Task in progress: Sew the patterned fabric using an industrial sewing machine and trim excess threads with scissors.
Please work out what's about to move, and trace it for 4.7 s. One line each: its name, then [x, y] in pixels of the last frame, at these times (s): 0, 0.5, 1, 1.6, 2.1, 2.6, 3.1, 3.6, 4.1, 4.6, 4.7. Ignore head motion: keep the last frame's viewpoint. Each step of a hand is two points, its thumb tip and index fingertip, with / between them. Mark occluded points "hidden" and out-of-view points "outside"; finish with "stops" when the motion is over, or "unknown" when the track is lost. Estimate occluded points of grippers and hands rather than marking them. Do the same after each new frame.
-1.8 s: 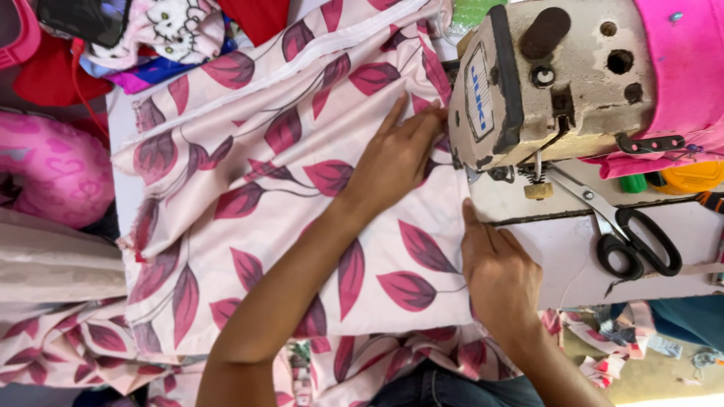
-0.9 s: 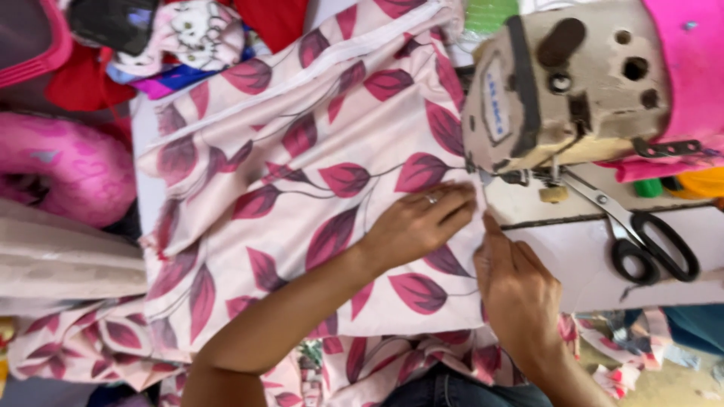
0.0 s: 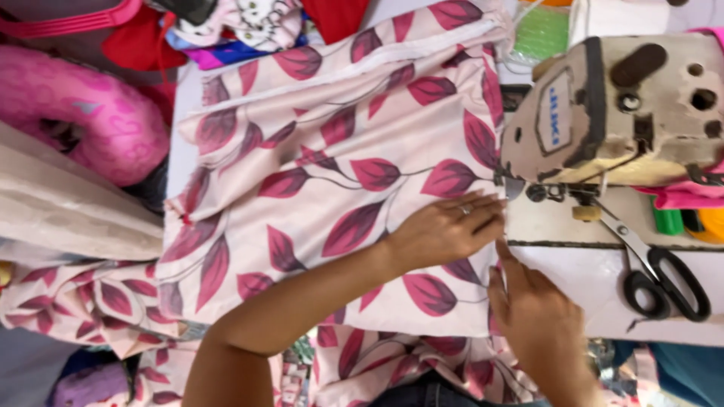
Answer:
pink leaf-patterned fabric: [342, 190] [342, 185] [336, 183] [330, 195] [350, 193] [358, 191] [347, 189] [334, 188] [337, 191] stops
left hand: [493, 219]/[500, 218] [497, 221]/[499, 223] [495, 216]/[497, 217] [492, 226]/[493, 216] [495, 228]/[509, 221] [497, 218]/[517, 217] [498, 229]/[512, 224] [499, 138]/[499, 122] [494, 122]/[505, 126] [494, 118]/[504, 117] [495, 118]/[506, 118]

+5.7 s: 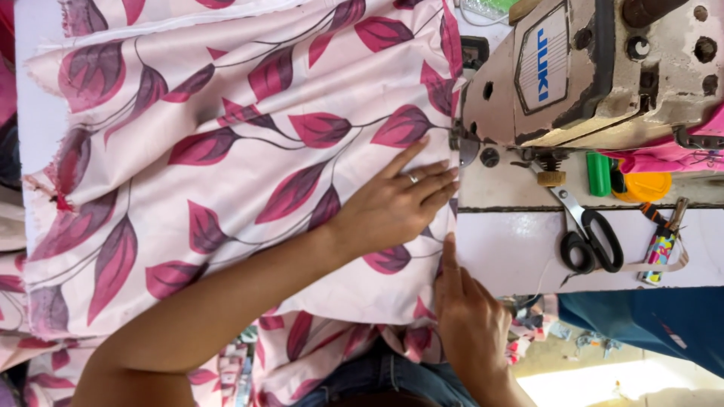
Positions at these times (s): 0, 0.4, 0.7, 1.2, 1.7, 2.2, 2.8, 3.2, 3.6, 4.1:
pink leaf-patterned fabric: [269, 147] [265, 152] [262, 158] [273, 159] [311, 167] [451, 184] [451, 184] [451, 184] [451, 184] [298, 217]
left hand: [437, 195]/[458, 185] [433, 188]/[457, 182] [431, 189]/[455, 180] [399, 219]/[393, 153] [536, 194]/[546, 167] [509, 163]/[506, 179] [486, 237]/[480, 229] [484, 237]/[489, 244] [450, 253]/[459, 252] [448, 264]/[459, 262]
right hand: [446, 274]/[450, 238] [447, 267]/[452, 234] [452, 269]/[453, 236] [453, 290]/[463, 261] [449, 295]/[458, 255] [569, 288]/[570, 264] [611, 242]/[603, 222] [612, 184]/[558, 165] [479, 161]/[456, 172] [484, 150]/[459, 158]

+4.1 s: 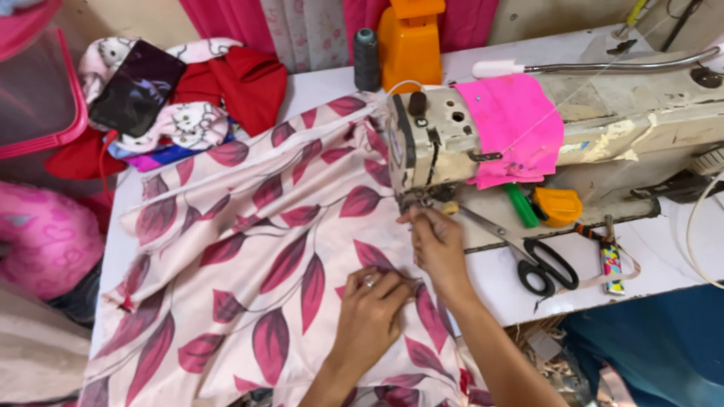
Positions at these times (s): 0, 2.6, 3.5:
pink leaf-patterned fabric: [283, 251] [255, 272] [287, 261]
black-handled scissors: [526, 253] [526, 253] [550, 245]
left hand: [408, 294]/[415, 291] [440, 234]/[448, 235] [434, 221]/[444, 214]

